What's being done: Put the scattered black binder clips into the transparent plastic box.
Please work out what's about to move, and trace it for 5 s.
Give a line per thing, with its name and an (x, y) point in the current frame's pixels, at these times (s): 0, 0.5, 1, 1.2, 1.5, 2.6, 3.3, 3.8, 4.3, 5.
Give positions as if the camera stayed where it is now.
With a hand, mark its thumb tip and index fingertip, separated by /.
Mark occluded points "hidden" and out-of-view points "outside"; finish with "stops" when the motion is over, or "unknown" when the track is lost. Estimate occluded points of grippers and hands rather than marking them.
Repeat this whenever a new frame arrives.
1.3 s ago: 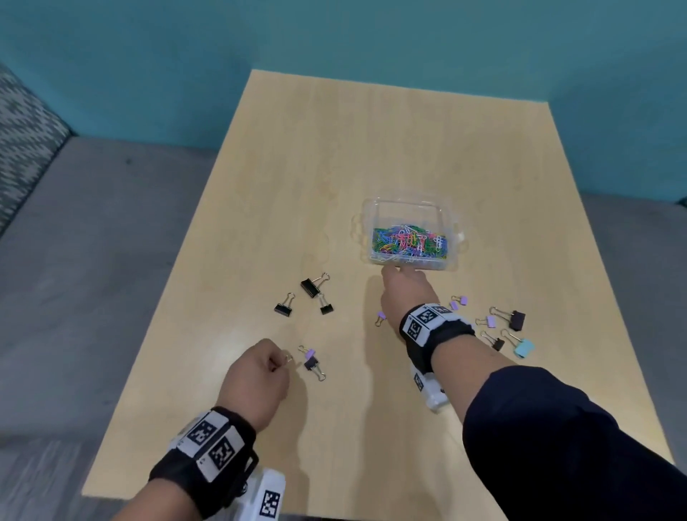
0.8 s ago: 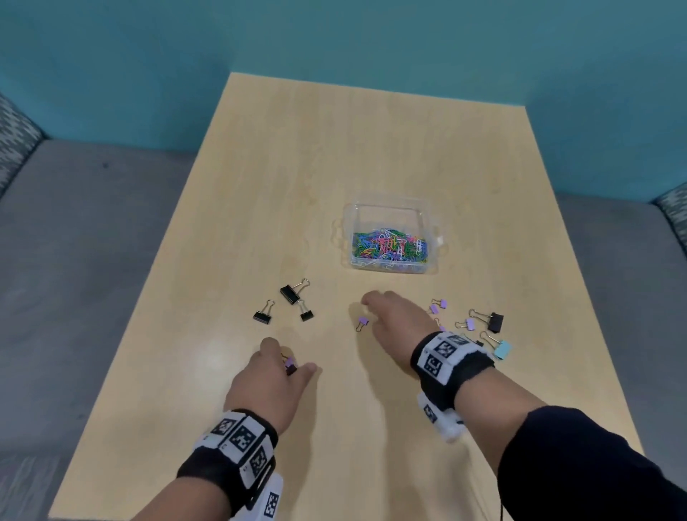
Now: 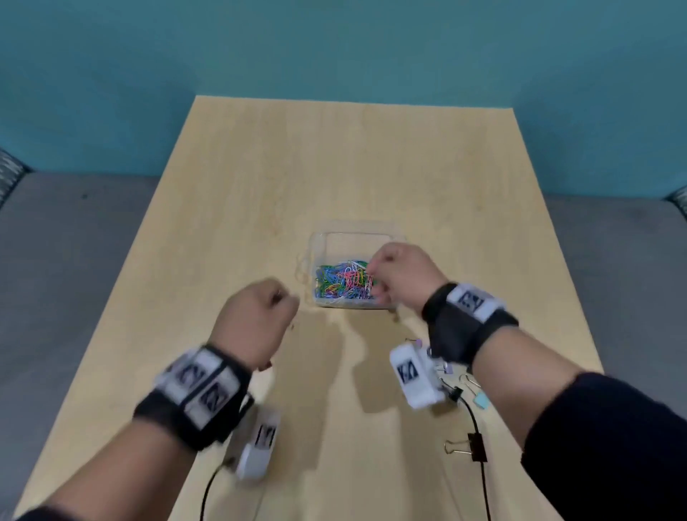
medium black binder clip: (215, 368) (215, 368) (220, 356) (222, 352) (192, 401) hidden hidden (340, 234) stops
small black binder clip: (314, 307) (348, 249) stops
small purple binder clip: (241, 419) (241, 419) (241, 419) (241, 419) (241, 419) (261, 428) hidden hidden hidden hidden
small purple binder clip: (416, 344) (416, 344) (425, 341) (429, 340) (435, 339) hidden (382, 247) stops
small purple binder clip: (407, 352) (407, 352) (407, 352) (407, 352) (407, 352) (399, 355) (367, 251) hidden hidden hidden
left hand: (292, 300)/(287, 315) (292, 241)/(286, 239) (237, 363)/(223, 352) (220, 364)/(219, 359) (198, 384)/(199, 387) (252, 426)/(248, 429) (291, 301)/(298, 297) (317, 237)/(308, 224) (250, 342)/(248, 335) (226, 360)/(229, 350)
right hand: (379, 270)/(371, 276) (406, 237)/(395, 238) (427, 347)/(417, 343) (429, 342)/(420, 341) (432, 329)/(427, 326) (414, 358)/(408, 352) (410, 232)/(405, 222) (446, 382)/(430, 369) (431, 379)/(405, 366) (439, 363)/(430, 352)

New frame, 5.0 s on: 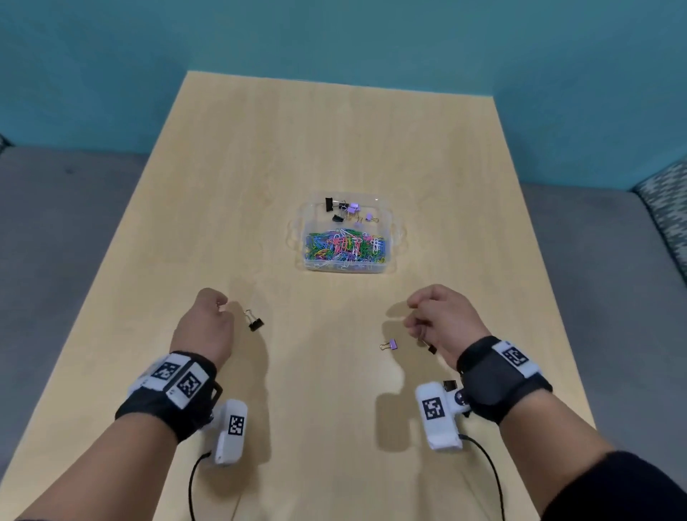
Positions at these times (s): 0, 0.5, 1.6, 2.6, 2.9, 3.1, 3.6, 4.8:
large black binder clip: (453, 318) (453, 318) (453, 318) (466, 305) (470, 301) (482, 305) hidden hidden
small black binder clip: (432, 348) (432, 348) (432, 348) (432, 348) (432, 348) (432, 348) hidden (316, 212)
teal binder clip: (462, 348) (462, 348) (462, 348) (462, 348) (462, 348) (462, 348) (461, 345) (354, 208)
left hand: (221, 314)/(224, 306) (271, 315)/(257, 319) (328, 284)/(326, 277) (426, 319)/(429, 318) (422, 321)/(428, 313) (408, 332)/(413, 330) (438, 350)/(446, 332) (320, 214)/(311, 211)
right hand: (419, 316)/(411, 306) (392, 352)/(397, 340) (365, 200)/(372, 197) (452, 322)/(446, 315) (468, 307)/(469, 307) (488, 313)/(485, 307) (446, 357)/(450, 334) (360, 209)/(356, 191)

